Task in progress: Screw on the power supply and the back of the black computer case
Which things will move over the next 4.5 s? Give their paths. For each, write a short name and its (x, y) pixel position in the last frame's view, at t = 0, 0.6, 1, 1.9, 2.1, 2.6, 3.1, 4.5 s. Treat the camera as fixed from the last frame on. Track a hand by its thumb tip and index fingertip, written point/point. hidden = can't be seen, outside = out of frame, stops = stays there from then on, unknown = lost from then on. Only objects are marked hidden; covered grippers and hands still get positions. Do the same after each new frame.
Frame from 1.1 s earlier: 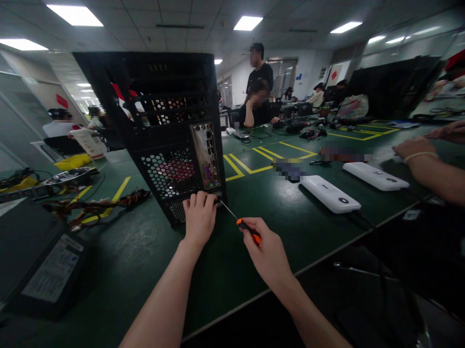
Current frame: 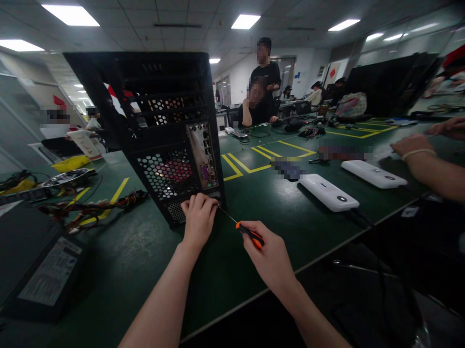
right hand: (248, 234)/(240, 226) (248, 233)/(240, 225) (248, 235)/(239, 224) (249, 231)/(242, 221) (248, 231)/(242, 221) (246, 230)/(240, 221) (245, 230)/(238, 220) (242, 224)/(241, 224)

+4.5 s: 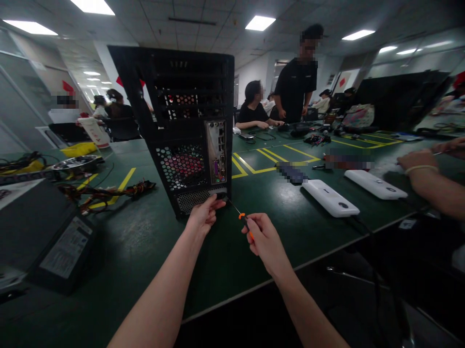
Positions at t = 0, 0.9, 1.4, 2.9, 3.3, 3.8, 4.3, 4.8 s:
right hand: (249, 219)/(246, 219) (249, 218)/(247, 222) (242, 229)/(243, 224) (238, 221)/(244, 224) (245, 218)/(240, 222) (242, 228)/(246, 214) (245, 226)/(238, 219) (250, 226)/(245, 221)

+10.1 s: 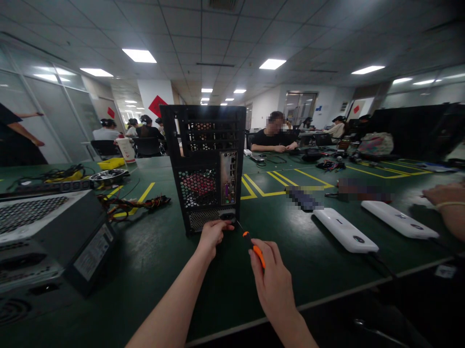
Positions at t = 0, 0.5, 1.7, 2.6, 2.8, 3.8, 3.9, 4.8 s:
right hand: (254, 254)/(251, 241) (256, 252)/(255, 242) (250, 256)/(244, 254) (254, 259)/(247, 252) (253, 257)/(250, 250) (253, 254)/(251, 248) (253, 254)/(253, 249) (255, 263)/(248, 254)

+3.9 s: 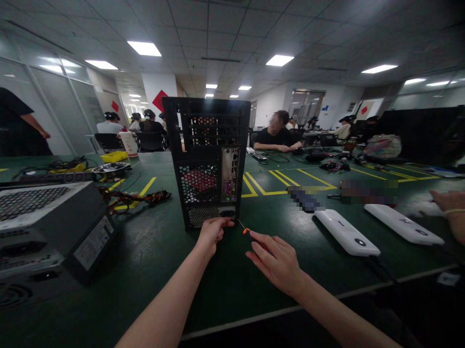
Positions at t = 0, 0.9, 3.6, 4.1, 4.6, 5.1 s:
right hand: (251, 252)/(251, 247) (253, 261)/(247, 252) (256, 260)/(250, 252) (257, 262)/(248, 254) (259, 252)/(252, 246) (251, 255)/(251, 243)

